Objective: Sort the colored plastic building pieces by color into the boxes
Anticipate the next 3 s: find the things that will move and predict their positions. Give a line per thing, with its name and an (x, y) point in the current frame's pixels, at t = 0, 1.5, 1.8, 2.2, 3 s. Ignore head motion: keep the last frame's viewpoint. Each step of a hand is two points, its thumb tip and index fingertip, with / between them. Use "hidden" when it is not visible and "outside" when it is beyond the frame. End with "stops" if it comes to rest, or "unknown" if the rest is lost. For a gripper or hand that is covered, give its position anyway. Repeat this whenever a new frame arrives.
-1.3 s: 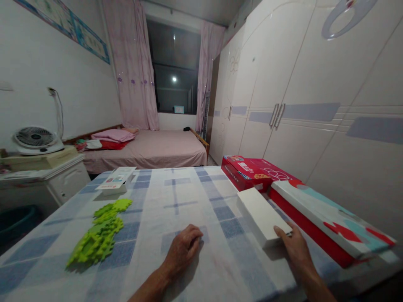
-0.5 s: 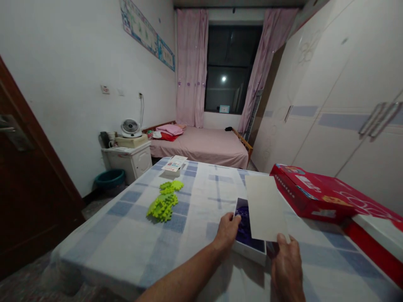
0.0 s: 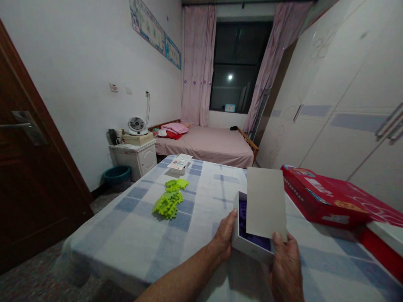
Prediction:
small white box: (251, 233) hidden (174, 187) (179, 179) (207, 217)
flat white card lid: (266, 202) (257, 222) (256, 224) (256, 225) (225, 212)
purple building pieces: (244, 223) hidden (184, 203) (187, 204) (187, 204)
right hand: (274, 232)/(273, 226) (272, 246)/(267, 241) (271, 247)/(266, 242) (273, 246)/(266, 243) (239, 230)/(239, 229)

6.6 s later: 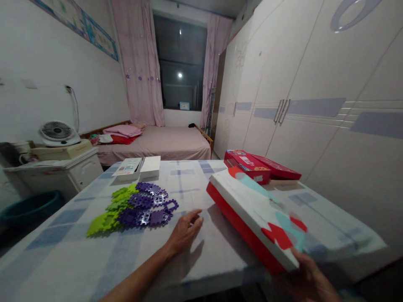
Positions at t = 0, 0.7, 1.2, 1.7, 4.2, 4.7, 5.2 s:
bright red box base: (244, 228) (213, 224) (211, 217) (218, 218) (145, 187) (163, 192) (203, 188)
white lid with red and teal pattern: (258, 208) (224, 199) (224, 196) (229, 179) (247, 196) stops
teal building pieces: hidden hidden hidden (220, 218) (142, 199) (145, 211) (145, 211)
right hand: (293, 249)/(281, 239) (244, 240)/(240, 222) (237, 227)/(229, 215) (250, 202)/(245, 188) (125, 180)/(130, 164) (146, 182)/(151, 169) (223, 189)/(222, 184)

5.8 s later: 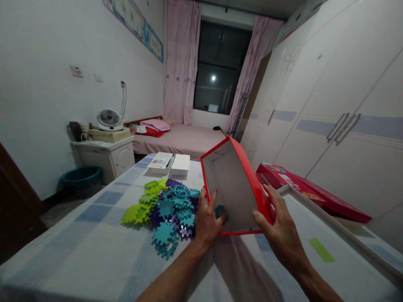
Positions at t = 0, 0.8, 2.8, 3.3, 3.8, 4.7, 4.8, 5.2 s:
bright red box base: (236, 188) (244, 184) (209, 174) stops
white lid with red and teal pattern: (324, 247) (324, 247) (324, 247) (324, 247) (254, 196) (206, 160) stops
single teal building piece: (220, 213) (227, 226) hidden hidden hidden hidden hidden hidden
left hand: (222, 212)/(216, 190) (225, 212)/(225, 205) (221, 230)/(220, 224) (219, 228)/(218, 223) (220, 229)/(218, 224) (215, 225)/(217, 223) (216, 225)/(218, 223) (216, 224)/(221, 224)
right hand: (256, 208)/(265, 185) (255, 210)/(290, 185) (244, 196)/(242, 186) unknown

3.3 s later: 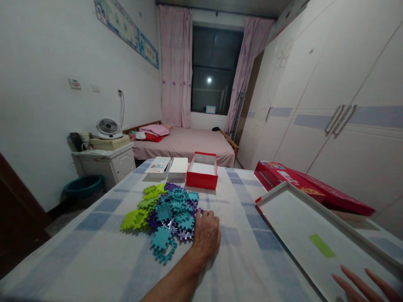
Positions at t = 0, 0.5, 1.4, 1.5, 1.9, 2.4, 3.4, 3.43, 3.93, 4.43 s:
white lid with red and teal pattern: (318, 239) (249, 194) (202, 163) stops
red printed shoebox with hinged lid: (286, 180) (286, 180) (286, 180) (286, 180) (289, 182) (290, 182) (279, 220) (278, 222) (282, 237) (286, 238)
left hand: (218, 230)/(217, 224) (219, 230)/(217, 225) (214, 226)/(216, 224) (214, 226)/(217, 224) (215, 225)/(219, 225) (214, 226)/(220, 223) (229, 234)/(242, 225) (234, 239)/(248, 229) (245, 247)/(260, 244) (251, 252)/(262, 242)

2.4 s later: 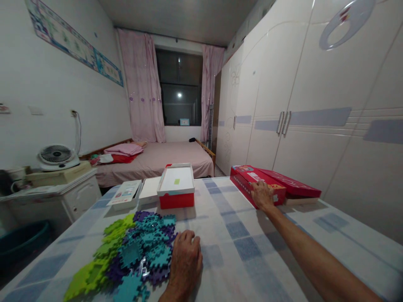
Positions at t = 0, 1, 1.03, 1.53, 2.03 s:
red printed shoebox with hinged lid: (256, 185) (245, 230) (244, 233) (241, 255) (248, 252)
left hand: (194, 250)/(201, 245) (209, 256)/(220, 241) (214, 260)/(225, 245) (224, 267)/(237, 259) (230, 271)/(239, 256)
right hand: (255, 190)/(252, 187) (242, 247)/(238, 247) (241, 255)/(236, 254) (265, 229)/(245, 226) (338, 242)/(341, 216)

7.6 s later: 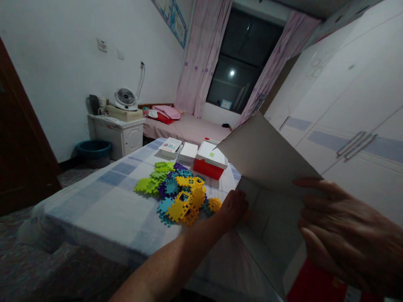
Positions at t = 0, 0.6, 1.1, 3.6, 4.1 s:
red printed shoebox with hinged lid: hidden hidden (269, 194) (249, 173) (249, 173)
single yellow building piece: (233, 193) (225, 186) hidden hidden hidden
crimson lid with flower outline: (352, 226) (352, 226) (352, 226) (352, 226) (363, 241)
left hand: (243, 207)/(243, 207) (219, 191)/(222, 190) (234, 218)/(239, 217) (230, 228)/(233, 228) (229, 228)/(232, 228)

